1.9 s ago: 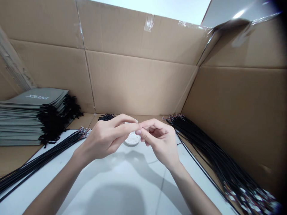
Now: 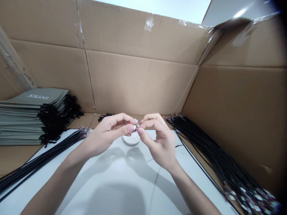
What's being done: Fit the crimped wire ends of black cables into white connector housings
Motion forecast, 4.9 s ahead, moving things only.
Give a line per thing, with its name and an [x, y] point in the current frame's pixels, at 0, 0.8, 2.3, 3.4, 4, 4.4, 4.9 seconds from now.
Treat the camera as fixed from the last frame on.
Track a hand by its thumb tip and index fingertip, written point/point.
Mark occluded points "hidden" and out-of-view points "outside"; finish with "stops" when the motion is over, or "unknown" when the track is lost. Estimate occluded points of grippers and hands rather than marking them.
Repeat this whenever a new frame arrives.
black cable with crimped wires: [178, 146] [142, 135] [146, 148] [149, 148] [149, 148] [148, 151] [148, 151]
left hand: [135, 126]/[137, 128] [137, 132]/[139, 133] [137, 128]/[141, 130] [138, 124]/[141, 118] [138, 122]/[141, 119] [139, 126]/[142, 123] [139, 127]/[139, 124]
right hand: [139, 129]/[139, 131] [142, 136]/[144, 139] [142, 131]/[144, 134] [146, 123]/[145, 125] [147, 121]/[145, 125] [144, 131]/[143, 135] [143, 131]/[144, 136]

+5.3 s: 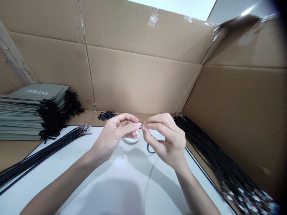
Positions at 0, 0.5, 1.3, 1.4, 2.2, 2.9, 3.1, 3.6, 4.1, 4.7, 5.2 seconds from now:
white connector housing: [139, 125] [139, 126] [138, 124] [139, 125] [139, 126] [140, 129] [140, 130] [140, 128] [142, 135] stops
black cable with crimped wires: [148, 150] [150, 149] [148, 149] [148, 148] [150, 148] [150, 153] [150, 154] [152, 155] [152, 154] [152, 156] [145, 138]
left hand: [142, 126]/[138, 124] [141, 123]/[136, 122] [141, 123]/[134, 119] [141, 124]/[134, 120] [139, 124]/[141, 127] [143, 126]/[137, 120] [144, 128]/[136, 120] [143, 127]/[135, 122] [144, 133]/[139, 122] [144, 135]/[141, 125] [144, 133]/[139, 123]
right hand: [144, 128]/[143, 133] [143, 128]/[142, 129] [145, 127]/[143, 130] [144, 127]/[142, 130] [145, 125]/[146, 129] [147, 131]/[147, 136] [147, 132]/[146, 138] [144, 131]/[142, 136] [149, 134]/[151, 140] [151, 139]/[153, 149] [150, 137]/[148, 144]

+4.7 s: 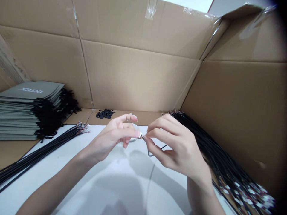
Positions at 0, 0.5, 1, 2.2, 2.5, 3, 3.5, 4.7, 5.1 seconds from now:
white connector housing: [140, 134] [139, 133] [137, 132] [136, 132] [135, 130] [134, 123] [134, 123] [133, 121] [136, 117]
black cable with crimped wires: [149, 154] [142, 136] [139, 134] [147, 148] [147, 146] [147, 145] [152, 149] [150, 152] [145, 143]
left hand: [140, 132]/[138, 122] [141, 131]/[136, 121] [139, 131]/[135, 119] [137, 130]/[131, 119] [138, 130]/[130, 118] [137, 121]/[130, 111] [135, 132]/[141, 122] [133, 122]/[134, 120] [137, 120]/[134, 121]
right hand: [148, 137]/[150, 146] [147, 135]/[145, 142] [147, 133]/[144, 143] [139, 132]/[142, 138] [139, 130]/[141, 137] [139, 129]/[139, 123] [142, 128]/[143, 124] [136, 132]/[137, 125] [137, 130]/[140, 119]

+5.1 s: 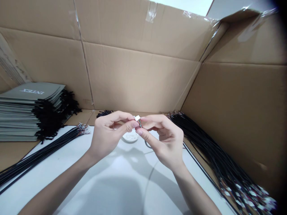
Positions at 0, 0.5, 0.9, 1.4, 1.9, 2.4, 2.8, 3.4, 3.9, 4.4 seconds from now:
white connector housing: [137, 118] [134, 126] [136, 136] [138, 138] [139, 140] [140, 142] [137, 134] [138, 131] [137, 133] [138, 129]
black cable with crimped wires: [147, 145] [150, 155] [152, 159] [149, 156] [146, 149] [152, 157] [147, 156] [144, 136] [145, 151] [149, 151]
left hand: [138, 122]/[135, 123] [133, 126]/[136, 127] [131, 132]/[138, 140] [138, 144]/[138, 147] [141, 148]/[139, 156] [135, 134]/[142, 142] [136, 130]/[138, 135] [140, 130]/[139, 133] [135, 131]/[134, 138] [133, 128]/[135, 133]
right hand: [139, 131]/[141, 121] [137, 138]/[137, 127] [141, 135]/[139, 139] [144, 144]/[143, 148] [147, 151]/[146, 152] [149, 144]/[148, 145] [143, 138]/[145, 140] [143, 134]/[144, 138] [138, 135]/[139, 137] [142, 131]/[145, 135]

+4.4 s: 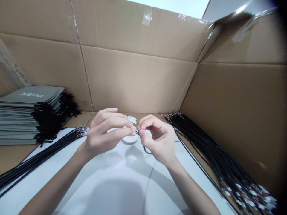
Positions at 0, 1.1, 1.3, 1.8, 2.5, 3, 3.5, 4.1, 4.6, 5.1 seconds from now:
white connector housing: [135, 130] hidden hidden [129, 149] [132, 130] [134, 128] [138, 131] [139, 132] [138, 132] [131, 127]
black cable with crimped wires: [146, 151] [147, 153] [152, 156] [151, 155] [135, 132] [157, 138] [152, 140] [150, 141] [139, 135] [144, 144]
left hand: [130, 129]/[132, 134] [126, 130]/[128, 135] [124, 135]/[126, 140] [130, 140]/[129, 145] [125, 123]/[130, 120] [135, 127]/[135, 125] [140, 130]/[138, 132] [142, 131]/[140, 133] [140, 131]/[139, 134] [134, 125]/[133, 125]
right hand: [140, 132]/[142, 135] [126, 138]/[128, 135] [124, 145]/[126, 142] [131, 151]/[133, 149] [136, 131]/[137, 133] [140, 130]/[141, 134] [143, 133]/[144, 140] [147, 133]/[146, 143] [145, 134]/[144, 145] [139, 128]/[137, 128]

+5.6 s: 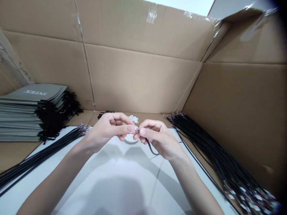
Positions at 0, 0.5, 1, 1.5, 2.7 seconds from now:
black cable with crimped wires: [152, 151] [155, 147] [153, 150] [152, 138] [154, 150]
left hand: [138, 129]/[134, 129] [140, 131]/[137, 131] [139, 129]/[136, 129] [133, 131]/[135, 132] [137, 125]/[134, 124]

